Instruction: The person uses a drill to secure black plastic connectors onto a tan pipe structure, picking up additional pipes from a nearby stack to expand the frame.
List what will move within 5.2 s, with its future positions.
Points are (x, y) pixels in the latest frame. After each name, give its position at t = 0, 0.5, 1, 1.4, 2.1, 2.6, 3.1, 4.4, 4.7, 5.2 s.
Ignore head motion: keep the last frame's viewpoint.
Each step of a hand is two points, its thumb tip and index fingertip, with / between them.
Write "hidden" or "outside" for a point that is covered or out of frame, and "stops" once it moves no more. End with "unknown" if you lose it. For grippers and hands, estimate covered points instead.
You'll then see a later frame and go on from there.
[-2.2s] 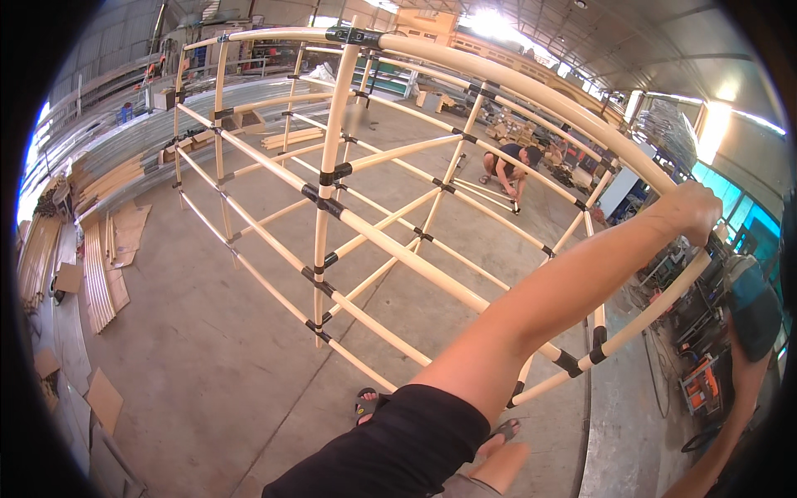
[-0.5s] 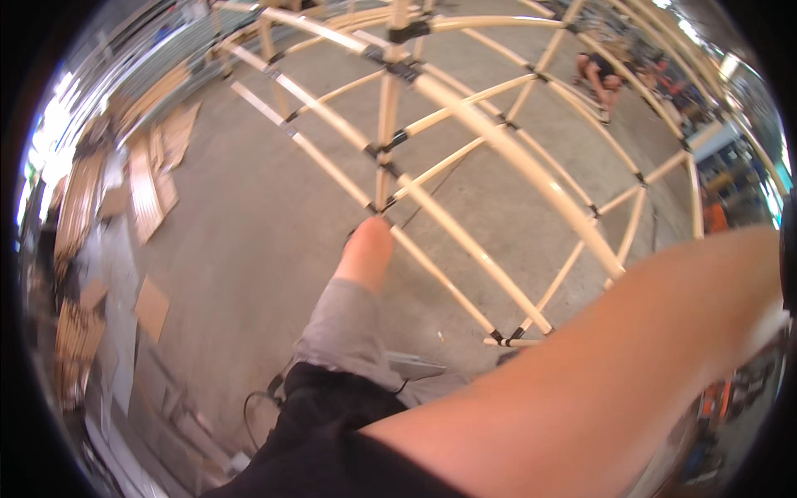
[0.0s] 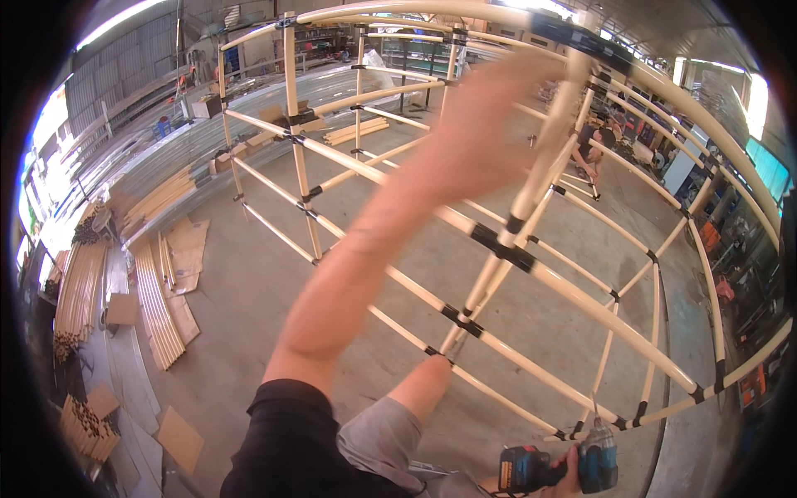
teal and black cordless drill: (573, 466) (466, 495) (340, 433) (265, 286) (248, 65) (267, 51) (269, 26) (264, 45) stops
left hand: (551, 127)/(558, 86) (307, 83)/(292, 71) (313, 81)/(310, 77) (317, 83)/(318, 79) (288, 19)/(303, 19) (287, 19)/(304, 20) (285, 15)/(307, 19) (290, 18)/(307, 20) (289, 18)/(307, 20) (290, 18)/(319, 17)
right hand: (575, 445)/(575, 444) (479, 448)/(481, 452) (354, 416)/(360, 421) (268, 270)/(278, 273) (253, 58)/(257, 62) (271, 47)/(280, 47) (270, 39)/(274, 18) (262, 47)/(276, 42) stops

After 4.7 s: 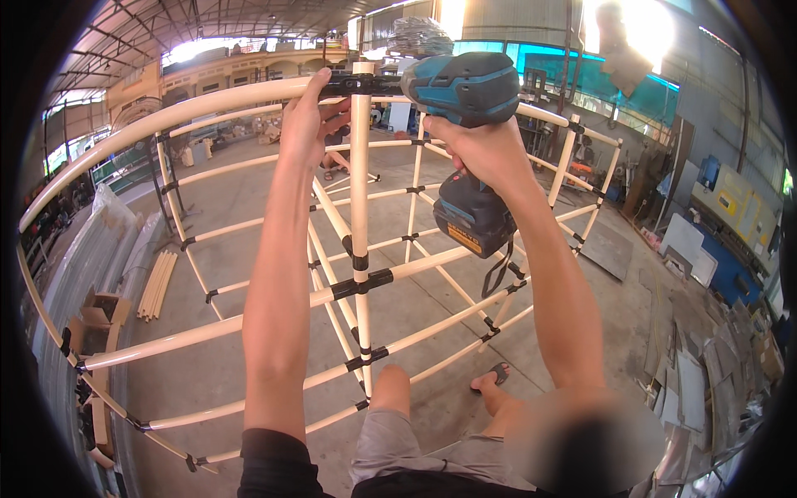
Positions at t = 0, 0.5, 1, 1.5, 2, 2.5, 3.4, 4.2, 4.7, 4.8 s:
teal and black cordless drill: (468, 127) (474, 124) (486, 127) (452, 122) (454, 95) (453, 102) (448, 109) (445, 142) (496, 87) (502, 75)
left hand: (328, 71)/(336, 82) (322, 71)/(352, 80) (325, 92)/(376, 95) (320, 65)/(348, 82) (327, 69)/(347, 84) (329, 70)/(348, 83) (327, 70)/(347, 84) (330, 69)/(344, 84) (331, 67)/(344, 77) (331, 68)/(345, 77)
right hand: (434, 121)/(443, 127) (436, 119)/(449, 124) (443, 120)/(460, 132) (410, 120)/(418, 120) (419, 111)/(430, 96) (418, 114)/(430, 103) (414, 114)/(421, 109) (424, 162)/(422, 156) (486, 100)/(494, 60) (488, 87)/(499, 54)

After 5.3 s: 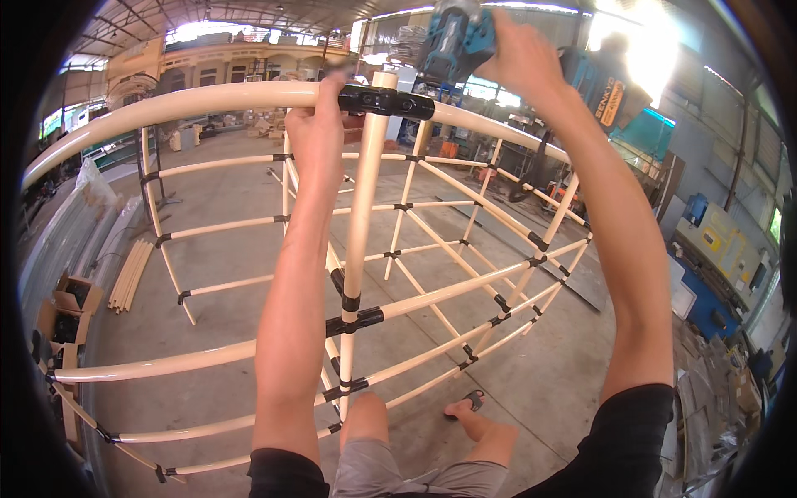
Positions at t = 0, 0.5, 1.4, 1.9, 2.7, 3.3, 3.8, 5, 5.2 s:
teal and black cordless drill: (504, 56) (531, 37) (428, 56) (442, 57) (485, 64) (515, 20) (478, 14) (508, 49) (506, 84)
left hand: (339, 75)/(350, 90) (339, 75)/(348, 89) (328, 78)/(325, 86) (328, 79)/(325, 90) (325, 78)/(320, 84) (329, 79)/(327, 86) (328, 80)/(324, 88) (331, 81)/(327, 100) (325, 82)/(325, 95)
right hand: (487, 62)/(503, 18) (497, 40)/(517, 10) (418, 63)/(423, 28) (426, 64)/(438, 33) (481, 65)/(484, 36) (497, 37)/(510, 8) (450, 26)/outside (487, 57)/(501, 32) (499, 86)/(506, 59)

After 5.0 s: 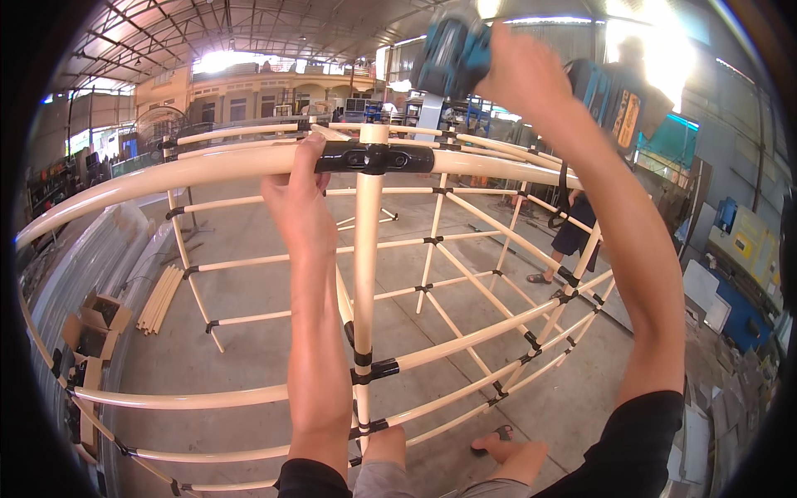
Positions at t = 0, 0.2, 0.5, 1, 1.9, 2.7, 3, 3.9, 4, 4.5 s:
teal and black cordless drill: (511, 72) (512, 114) (616, 177) (644, 264) (539, 213) (538, 213) (533, 230) (518, 231) (518, 228) (521, 212)
left hand: (315, 135)/(312, 156) (310, 136)/(311, 149) (312, 136)/(325, 136) (338, 130)/(344, 139) (331, 123)/(333, 133) (330, 125)/(343, 137) (338, 129)/(343, 135) stops
right hand: (488, 85)/(501, 53) (503, 118)/(509, 85) (622, 186)/(628, 141) (618, 264)/(621, 252) (499, 237)/(509, 200) (498, 240)/(515, 197) (501, 238)/(522, 202) (467, 235)/(484, 237) unknown

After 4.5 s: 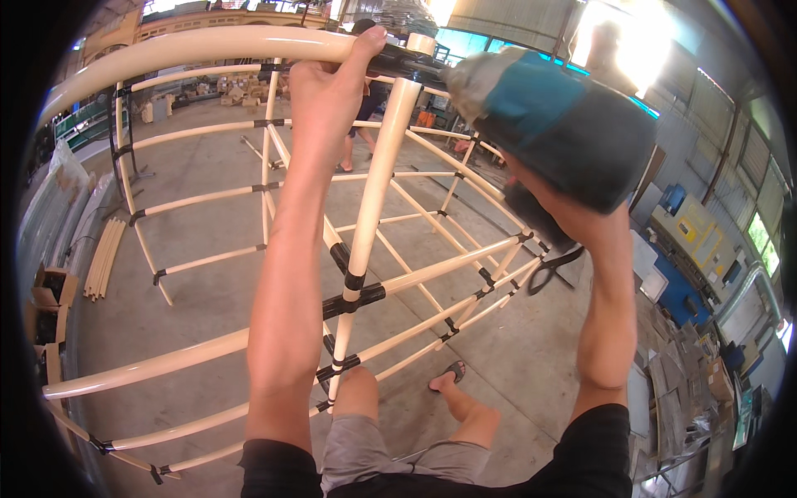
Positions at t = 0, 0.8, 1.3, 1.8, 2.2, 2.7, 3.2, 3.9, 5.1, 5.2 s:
teal and black cordless drill: (554, 143) (563, 142) (562, 142) (535, 156) (596, 196) outside outside outside hidden outside
left hand: (382, 37)/(374, 50) (389, 38)/(386, 53) (396, 41)/(390, 59) (394, 42)/(384, 49) (422, 61)/(414, 67) (222, 457)/(227, 447) (111, 452)/(104, 427) (114, 444)/(114, 432) (102, 430)/(102, 435) (101, 431)/(99, 435)
right hand: (522, 161)/(533, 136) (513, 162)/(530, 135) (507, 155)/(522, 138) (502, 167)/(524, 138) (576, 206)/(583, 202) (458, 483)/(462, 476) outside outside outside outside

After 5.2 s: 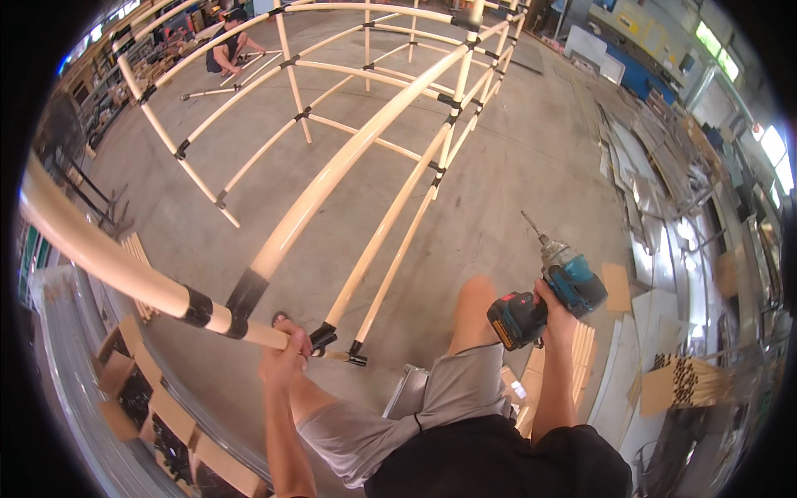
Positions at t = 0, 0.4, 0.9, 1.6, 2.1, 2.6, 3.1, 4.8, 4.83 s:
teal and black cordless drill: (552, 296) (523, 365) (443, 470) outside (223, 471) (204, 438) (181, 446) (155, 340) (151, 335)
left hand: (300, 330)/(299, 342) (292, 327)/(287, 336) (302, 330)/(297, 329) (411, 356)/(385, 352) (358, 358)/(387, 331) (218, 180)/(229, 186) (271, 194)/(280, 200) (267, 278)/(268, 282) (256, 277)/(257, 283)
right hand: (539, 281)/(547, 279) (511, 347)/(518, 351) (446, 450)/(453, 454) outside (237, 474)/(238, 474) (214, 439)/(221, 447) (193, 451)/(198, 461) (160, 326)/(161, 338) (157, 323)/(157, 336)

